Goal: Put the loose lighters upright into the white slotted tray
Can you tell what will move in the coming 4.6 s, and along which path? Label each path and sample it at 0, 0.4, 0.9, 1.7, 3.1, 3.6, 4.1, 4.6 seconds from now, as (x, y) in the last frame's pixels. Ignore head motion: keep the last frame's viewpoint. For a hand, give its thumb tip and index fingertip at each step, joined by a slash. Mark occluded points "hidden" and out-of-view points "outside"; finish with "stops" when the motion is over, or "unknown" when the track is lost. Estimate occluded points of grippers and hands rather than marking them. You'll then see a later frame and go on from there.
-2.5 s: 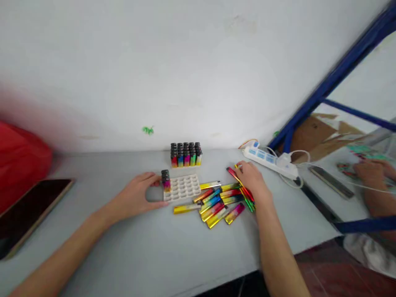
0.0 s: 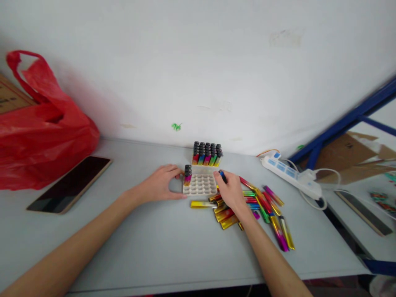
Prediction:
white slotted tray: (200, 184) (199, 184) (197, 182) (202, 175) (200, 183) (197, 185) (195, 184) (199, 182)
blue and gold lighter: (223, 177) (215, 176) (198, 182) (189, 181) stops
purple and gold lighter: (273, 196) (273, 196) (273, 196) (273, 196) hidden (210, 181) (209, 181) (200, 185)
right hand: (214, 171)/(221, 185) (208, 173)/(210, 181) (194, 183)/(193, 187) (182, 187)/(190, 182) unknown

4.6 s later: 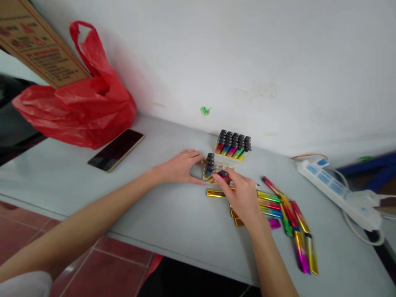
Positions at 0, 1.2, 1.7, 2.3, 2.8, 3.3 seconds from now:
purple and gold lighter: (222, 177) (206, 175) stops
silver and gold lighter: (216, 194) (214, 191) (269, 165) (245, 172) (244, 172) (232, 169)
left hand: (207, 186)/(204, 167) (206, 184)/(204, 166) (202, 182)/(202, 166) stops
right hand: (213, 176)/(215, 179) (221, 193)/(220, 190) (273, 152)/(263, 155) (235, 164)/(244, 183) (233, 165)/(243, 183) (231, 164)/(225, 174)

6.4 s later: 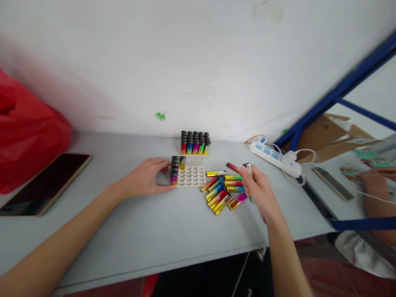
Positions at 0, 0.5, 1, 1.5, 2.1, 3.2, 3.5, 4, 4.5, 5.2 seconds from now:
silver and gold lighter: (239, 183) (199, 165) (203, 167) (199, 167) (186, 167) (182, 165) stops
red and gold lighter: (257, 181) (257, 181) (257, 181) (257, 181) (257, 181) (257, 181) (257, 179) (237, 155) (223, 161) (205, 168)

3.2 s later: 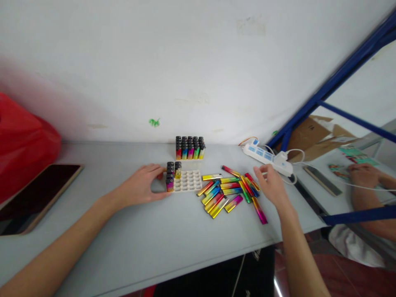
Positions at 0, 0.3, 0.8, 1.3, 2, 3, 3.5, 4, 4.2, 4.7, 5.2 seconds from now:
red and gold lighter: (252, 181) (252, 181) (231, 159) (218, 165) (200, 173) (179, 177) stops
purple and gold lighter: (259, 211) (259, 211) (259, 211) (259, 211) (259, 211) (259, 211) (259, 211) (259, 211) (259, 210) (273, 198) (203, 165)
right hand: (255, 168)/(258, 173) (250, 179)/(250, 176) (228, 153)/(228, 158) unknown

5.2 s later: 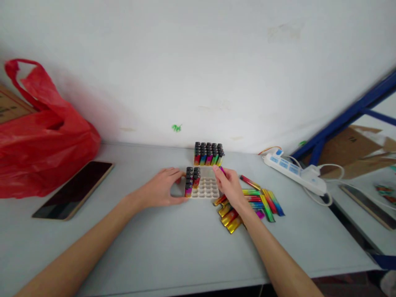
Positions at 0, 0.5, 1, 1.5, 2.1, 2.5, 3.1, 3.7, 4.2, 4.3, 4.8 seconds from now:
purple and gold lighter: (223, 172) (221, 179) (217, 179) (201, 186) (196, 184) stops
red and gold lighter: (269, 200) (269, 200) (269, 200) (269, 200) (269, 200) (269, 200) (275, 199) (277, 191) (239, 174) (235, 177) (221, 176)
right hand: (213, 165)/(220, 181) (212, 172)/(221, 187) (210, 177)/(211, 183) (203, 183)/(200, 188) (214, 175)/(220, 189) (279, 163)/(275, 186) (269, 197)/(272, 202) (277, 193)/(281, 197) (238, 165)/(239, 174) (231, 159)/(230, 172) (211, 171)/(219, 185)

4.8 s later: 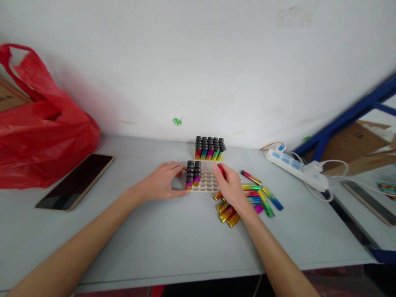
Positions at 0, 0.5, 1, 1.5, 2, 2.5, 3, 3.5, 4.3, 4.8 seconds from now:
red and gold lighter: (222, 171) (219, 178) (220, 178) (206, 184) (198, 183) (195, 186) stops
red and gold lighter: (251, 177) (251, 177) (251, 177) (251, 177) (251, 177) (251, 177) (250, 172) (230, 157) (229, 172) (218, 172)
right hand: (212, 165)/(219, 180) (210, 174)/(217, 187) (211, 173)/(217, 185) (202, 180)/(211, 191) (193, 186)/(202, 189) (250, 159)/(246, 180) (245, 172)/(246, 169) (222, 153)/(225, 165) (220, 165)/(227, 181) (212, 170)/(214, 178)

